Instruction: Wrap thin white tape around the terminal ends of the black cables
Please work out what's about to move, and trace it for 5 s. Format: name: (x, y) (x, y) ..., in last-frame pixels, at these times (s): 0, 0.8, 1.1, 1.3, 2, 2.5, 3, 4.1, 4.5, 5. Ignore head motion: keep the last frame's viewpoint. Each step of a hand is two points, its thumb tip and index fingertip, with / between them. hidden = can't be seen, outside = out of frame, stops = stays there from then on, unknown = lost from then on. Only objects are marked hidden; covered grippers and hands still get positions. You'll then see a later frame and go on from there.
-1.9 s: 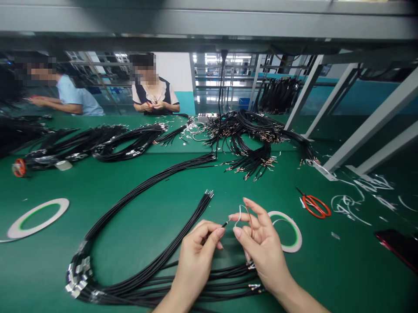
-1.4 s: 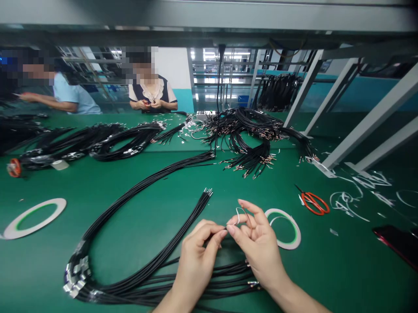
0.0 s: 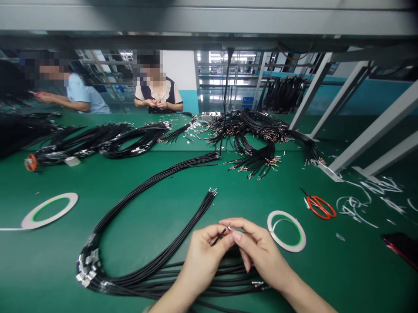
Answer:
black cable with terminal end: (222, 233) (225, 221) (227, 226) (229, 230) (234, 226) (235, 226) (234, 228) (234, 229) (234, 228) (232, 225)
thin white tape strip: (231, 229) (240, 220) (235, 225) (235, 229) (238, 226) (239, 225) (237, 225) stops
left hand: (237, 234)/(238, 240) (225, 228)/(229, 223) (226, 236)/(230, 224) (227, 238)/(232, 230) (230, 238)/(239, 230) (230, 239)/(238, 227) (229, 239)/(237, 228) (229, 237)/(237, 226) (229, 239)/(239, 225) (234, 230)/(234, 225)
right hand: (234, 232)/(223, 225) (245, 222)/(240, 226) (238, 231)/(234, 238) (238, 229)/(234, 236) (238, 227)/(237, 236) (237, 226)/(237, 236) (237, 227)/(238, 238) (238, 226)/(238, 237) (238, 226)/(237, 236) (237, 225)/(235, 233)

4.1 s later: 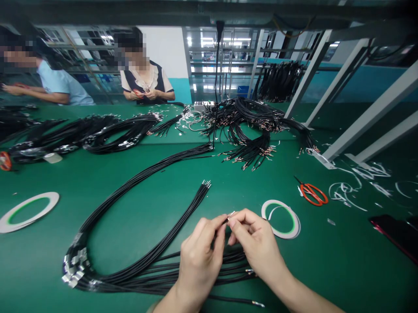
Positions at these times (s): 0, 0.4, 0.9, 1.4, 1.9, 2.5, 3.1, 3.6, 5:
black cable with terminal end: (226, 222) (227, 221) (225, 218) (222, 215) (219, 213) (219, 212) (219, 215) stops
left hand: (222, 230)/(229, 219) (221, 232)/(231, 217) (226, 223)/(227, 217) (223, 214)/(223, 219) (219, 218)/(221, 215) (221, 217)/(219, 215) (222, 217)/(222, 219) (221, 217)/(223, 225) (223, 219)/(223, 228)
right hand: (230, 219)/(230, 229) (231, 219)/(230, 229) (229, 218)/(227, 226) (226, 220)/(224, 229) (227, 222)/(222, 220) (226, 220)/(222, 220) (227, 221)/(221, 221) stops

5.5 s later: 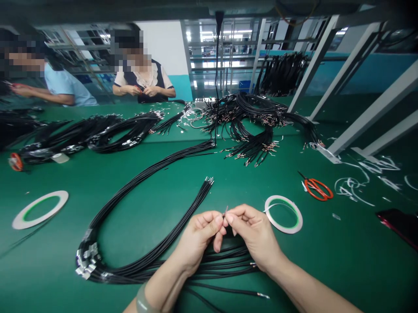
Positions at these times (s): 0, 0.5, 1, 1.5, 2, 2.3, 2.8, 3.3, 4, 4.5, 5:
black cable with terminal end: (224, 216) (228, 214) (227, 216) (214, 221) (218, 235) (218, 235) hidden hidden hidden hidden hidden
pair of black cables with terminal ends: hidden hidden hidden hidden (213, 202) (225, 211) (225, 215) (217, 217) (215, 216) (212, 216) (211, 210)
thin white tape strip: (228, 215) (248, 199) (240, 202) (236, 207) (235, 210) (250, 195) (243, 200) (229, 215) (227, 220) (226, 219) (225, 216)
left hand: (226, 215)/(227, 230) (227, 221)/(229, 220) (228, 218)/(228, 221) (199, 208)/(196, 204) (209, 211)/(210, 210) (223, 218)/(227, 214) (223, 218)/(226, 227) (225, 216)/(221, 206) (228, 216)/(226, 213) (226, 215)/(223, 214) (223, 214)/(224, 215)
right hand: (227, 216)/(226, 222) (250, 194)/(247, 190) (232, 211)/(239, 193) (231, 215)/(231, 199) (230, 214)/(229, 205) (245, 197)/(248, 188) (233, 209)/(241, 192) (236, 214)/(225, 204) (230, 223)/(220, 209) (231, 221)/(226, 197) (227, 215)/(218, 210)

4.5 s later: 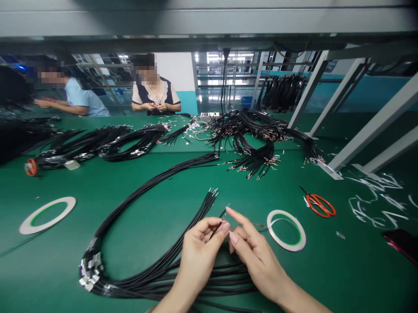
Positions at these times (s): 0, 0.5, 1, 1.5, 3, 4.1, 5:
pair of black cables with terminal ends: (216, 228) (215, 222) (217, 221) (220, 221) (231, 224) (237, 227) (237, 228)
thin white tape strip: (230, 231) (229, 229) (230, 237) (235, 236) (246, 246) (249, 253) (249, 254)
left hand: (230, 227)/(227, 226) (227, 226)/(228, 227) (226, 225)/(228, 227) (229, 229)/(229, 226) (229, 233)/(237, 222) (232, 239)/(241, 228) (231, 238)/(240, 227)
right hand: (235, 234)/(230, 209) (231, 228)/(221, 222) (233, 227)/(224, 222) (233, 224)/(230, 227) (242, 224)/(241, 229) (241, 225)/(244, 233) (241, 225)/(244, 232)

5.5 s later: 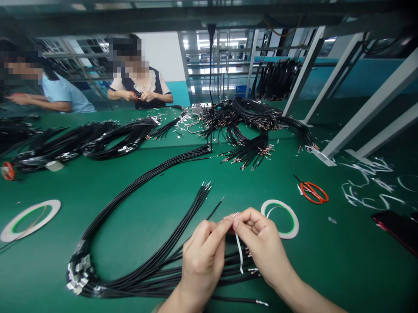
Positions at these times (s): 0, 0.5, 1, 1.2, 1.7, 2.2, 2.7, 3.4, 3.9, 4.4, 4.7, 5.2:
pair of black cables with terminal ends: (230, 220) (224, 221) (225, 218) (224, 217) (223, 215) (224, 216) (224, 217) (221, 217) (222, 220) (222, 216) (220, 220) (225, 222)
thin white tape strip: (240, 248) (233, 244) (232, 244) (228, 248) (233, 241) (237, 250) (237, 251) (234, 238) (242, 236) (241, 233) (238, 253) (238, 257)
left hand: (222, 234)/(234, 219) (224, 226)/(229, 218) (228, 219)/(229, 220) (226, 217)/(226, 220) (224, 219)/(226, 213) (221, 219)/(226, 220) (224, 219)/(226, 224) (224, 218)/(225, 227) (226, 220)/(226, 231) (226, 222)/(226, 220) (221, 229)/(224, 220) (222, 233)/(228, 222)
right hand: (233, 219)/(236, 226) (230, 221)/(228, 223) (230, 221)/(226, 220) (228, 222)/(227, 227) (229, 220)/(233, 227) (230, 220)/(228, 226) (230, 222)/(229, 229) (235, 213)/(237, 210) (235, 212)/(238, 208) (243, 208)/(241, 209) (232, 224)/(231, 227) (233, 222)/(233, 231)

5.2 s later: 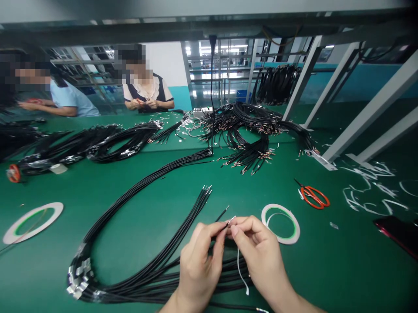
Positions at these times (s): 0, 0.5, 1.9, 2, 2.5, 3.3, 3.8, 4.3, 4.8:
pair of black cables with terminal ends: (225, 226) (226, 226) (226, 224) (226, 224) (226, 224) (223, 218) (222, 216) (224, 217) (225, 220)
thin white tape strip: (238, 263) (239, 263) (239, 263) (239, 263) (240, 263) (236, 256) (227, 228) (228, 224) (228, 223)
left hand: (222, 237)/(228, 226) (222, 238)/(230, 223) (221, 235)/(229, 220) (221, 235)/(229, 221) (220, 237)/(229, 221) (227, 220)/(227, 225) (223, 218)/(225, 224) (228, 224)/(226, 220) (225, 223)/(225, 222)

